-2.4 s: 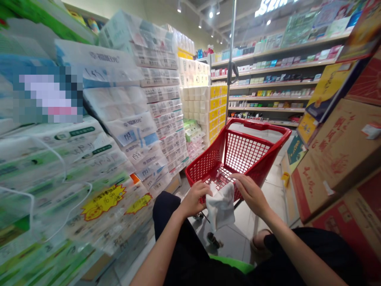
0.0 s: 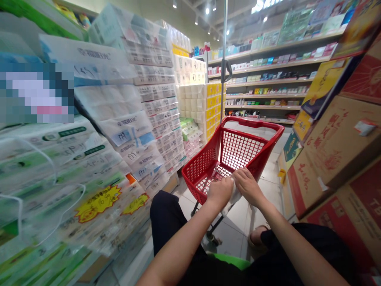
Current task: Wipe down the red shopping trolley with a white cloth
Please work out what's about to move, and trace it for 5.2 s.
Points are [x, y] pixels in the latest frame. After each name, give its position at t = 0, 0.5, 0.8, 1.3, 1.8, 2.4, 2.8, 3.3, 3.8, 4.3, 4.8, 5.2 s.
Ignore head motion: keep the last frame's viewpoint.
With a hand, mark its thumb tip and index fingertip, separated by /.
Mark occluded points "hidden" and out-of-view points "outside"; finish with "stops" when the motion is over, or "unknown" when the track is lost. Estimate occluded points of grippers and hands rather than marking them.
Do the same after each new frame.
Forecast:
white cloth: [229, 199] [213, 206] [208, 203] [222, 214] [211, 196] [220, 205] [207, 197] [209, 173] [209, 187] [207, 181] [210, 173] [215, 192]
left hand: [231, 183]/[228, 182] [210, 201]/[212, 196] [207, 197]/[207, 194] [221, 204]/[222, 199] [209, 187]/[212, 185] [220, 197]/[224, 194] [204, 186]/[211, 183] [207, 172]/[211, 166] [211, 198]/[216, 185] [206, 181]/[209, 182] [208, 181]/[212, 177] [206, 198]/[212, 187]
right hand: [235, 180]/[230, 178] [236, 179]/[230, 179] [234, 178]/[230, 178] [225, 195]/[228, 200] [229, 190]/[233, 194] [239, 195]/[241, 198] [234, 196]/[238, 200] [232, 199]/[236, 201] [232, 199]/[236, 201] [231, 201]/[235, 201] [230, 196]/[236, 198] [230, 194]/[235, 198]

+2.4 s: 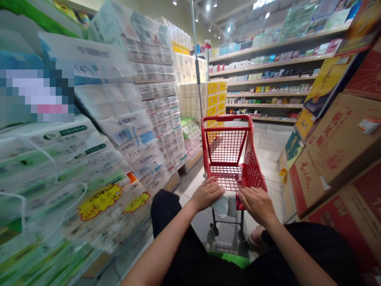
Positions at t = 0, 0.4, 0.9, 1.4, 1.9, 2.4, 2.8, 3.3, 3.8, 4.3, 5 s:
white cloth: [220, 204] [208, 196] [209, 172] [209, 186] [208, 180] [210, 172] [216, 191] [224, 200] [226, 192] [222, 201] [218, 202]
left hand: [221, 196]/[225, 193] [205, 185]/[212, 182] [207, 171]/[212, 165] [211, 197]/[216, 184] [207, 180]/[210, 181] [208, 179]/[212, 175] [206, 197]/[212, 186] [226, 194]/[231, 181] [229, 193]/[228, 176] [219, 188]/[223, 182] [208, 185]/[212, 177]
right hand: [240, 194]/[241, 197] [235, 195]/[238, 199] [233, 197]/[236, 200] [232, 197]/[236, 200] [232, 199]/[235, 199] [231, 195]/[236, 197] [231, 193]/[235, 197] [230, 194]/[231, 193] [228, 198]/[228, 194] [234, 191]/[233, 189] [217, 192]/[216, 189]

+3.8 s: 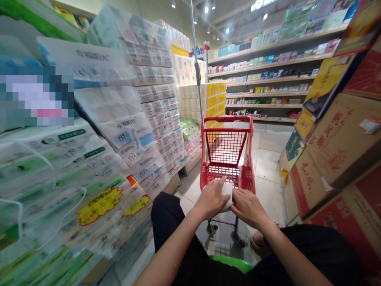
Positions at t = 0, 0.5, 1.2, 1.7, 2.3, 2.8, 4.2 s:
red shopping trolley: [227, 163] [227, 163] [226, 162] [226, 163] [226, 165] [224, 166] [220, 166]
white cloth: [226, 195] [223, 204] [219, 205] [225, 208] [240, 205] [228, 210] [233, 185]
left hand: [229, 196]/[228, 178] [219, 191]/[224, 185] [209, 188]/[212, 179] [214, 201]/[215, 193] [215, 202]/[213, 193] [199, 186]/[200, 191] [190, 183]/[193, 188]
right hand: [229, 201]/[228, 196] [235, 194]/[234, 192] [217, 195]/[217, 192] [222, 197]/[225, 197] [240, 199]/[239, 197] [227, 204]/[224, 200] [233, 175]/[232, 176]

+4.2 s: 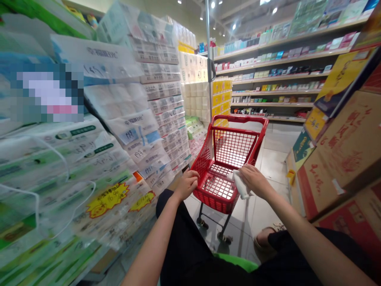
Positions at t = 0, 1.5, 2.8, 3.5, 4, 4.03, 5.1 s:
white cloth: [240, 184] [232, 207] [228, 194] [219, 193] [209, 166] [209, 165] [198, 160]
left hand: [197, 181]/[199, 186] [232, 198]/[233, 188] [227, 185]/[229, 182] [241, 197]/[241, 194] [209, 168]/[212, 164] [209, 169]/[212, 164] [199, 158]/[204, 153]
right hand: [240, 174]/[239, 175] [234, 201]/[229, 188] [259, 190]/[251, 178] [242, 199]/[244, 204] stops

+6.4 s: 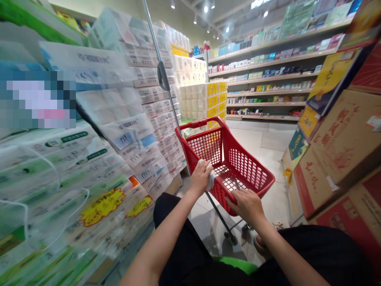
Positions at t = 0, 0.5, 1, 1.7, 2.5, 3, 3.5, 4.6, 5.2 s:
white cloth: [209, 178] [227, 201] [227, 209] [213, 197] [203, 193] [202, 199] [209, 201] [206, 198] [223, 205]
left hand: [209, 174]/[214, 168] [227, 197]/[233, 188] [231, 206]/[236, 198] [237, 198]/[236, 196] [221, 194]/[221, 192] [226, 201]/[226, 198] [212, 197]/[211, 193] [208, 192]/[210, 188] [225, 198]/[223, 195]
right hand: [229, 197]/[235, 200] [239, 205]/[237, 192] [247, 199]/[249, 195] [242, 196]/[245, 194] [242, 192]/[245, 194] [235, 201]/[237, 202] [236, 209]/[234, 198] [233, 207]/[231, 195] [235, 208]/[232, 195]

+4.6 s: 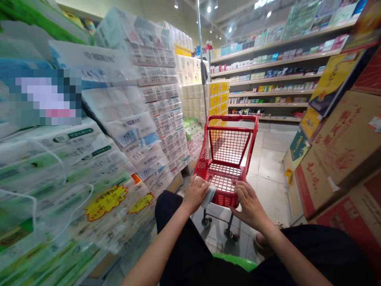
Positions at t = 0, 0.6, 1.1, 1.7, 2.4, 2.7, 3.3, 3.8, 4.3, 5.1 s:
red shopping trolley: [227, 163] [223, 163] [221, 162] [219, 161] [220, 164] [220, 166] [224, 168] [228, 167] [237, 165] [243, 164]
white cloth: [208, 195] [225, 203] [215, 197] [212, 196] [237, 183] [235, 181] [226, 204] [242, 179] [235, 180] [256, 174]
left hand: [209, 189]/[211, 186] [227, 196]/[224, 192] [222, 197]/[227, 188] [215, 191]/[215, 180] [213, 193]/[210, 198] [211, 194]/[207, 199] [201, 193]/[197, 200] [204, 189]/[200, 196] [219, 193]/[216, 189] [217, 191]/[213, 189]
right hand: [234, 205]/[232, 192] [236, 205]/[234, 193] [232, 197]/[232, 187] [217, 194]/[217, 191] [241, 178]/[234, 174] [236, 175]/[233, 175] [220, 193]/[225, 196] [238, 170]/[239, 174] [234, 171]/[237, 176] [258, 168]/[256, 165]

